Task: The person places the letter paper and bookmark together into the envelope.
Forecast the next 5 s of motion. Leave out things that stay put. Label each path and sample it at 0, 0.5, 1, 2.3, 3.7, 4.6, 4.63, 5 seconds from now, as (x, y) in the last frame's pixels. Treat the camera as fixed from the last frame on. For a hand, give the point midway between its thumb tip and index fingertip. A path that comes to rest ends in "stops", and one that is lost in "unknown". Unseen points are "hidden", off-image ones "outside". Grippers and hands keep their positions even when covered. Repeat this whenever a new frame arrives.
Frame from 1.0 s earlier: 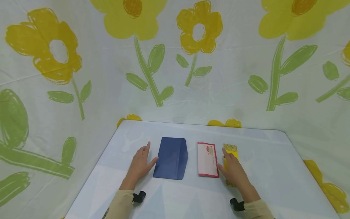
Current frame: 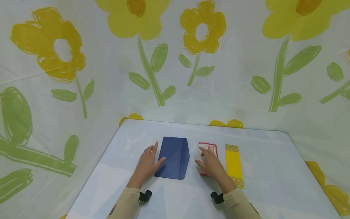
left hand: (160, 151) (159, 152) (160, 152) (168, 153) (169, 155) (172, 155) stops
right hand: (197, 156) (189, 157) (188, 156) (186, 154) (186, 151) stops

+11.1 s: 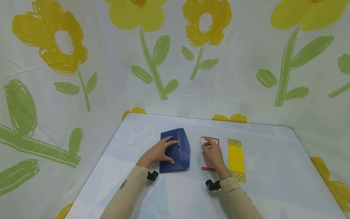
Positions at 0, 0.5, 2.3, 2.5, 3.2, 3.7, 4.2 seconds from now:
right hand: (203, 142) (208, 143) (215, 148) (216, 148) (216, 147) (215, 146) (215, 144)

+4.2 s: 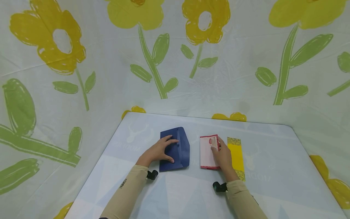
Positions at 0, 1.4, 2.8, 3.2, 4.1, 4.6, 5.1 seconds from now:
red-bordered letter paper: (209, 152) (207, 148) (201, 147) (199, 146) (193, 147) (191, 147) (189, 147)
right hand: (215, 142) (215, 138) (207, 136) (204, 135) (197, 135) (195, 136) (193, 137)

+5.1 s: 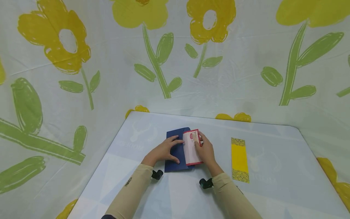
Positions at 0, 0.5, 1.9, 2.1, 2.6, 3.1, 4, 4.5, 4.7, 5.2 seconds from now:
red-bordered letter paper: (192, 147) (192, 148) (189, 148) (189, 148) (188, 148) (187, 148) stops
right hand: (196, 137) (199, 139) (192, 141) (191, 141) (191, 142) (189, 142) (184, 143) stops

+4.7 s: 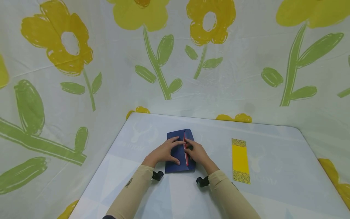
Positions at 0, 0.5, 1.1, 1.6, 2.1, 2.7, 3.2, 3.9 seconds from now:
right hand: (184, 145) (184, 146) (183, 145) (186, 145) (197, 142) (206, 142) (214, 141) (223, 143)

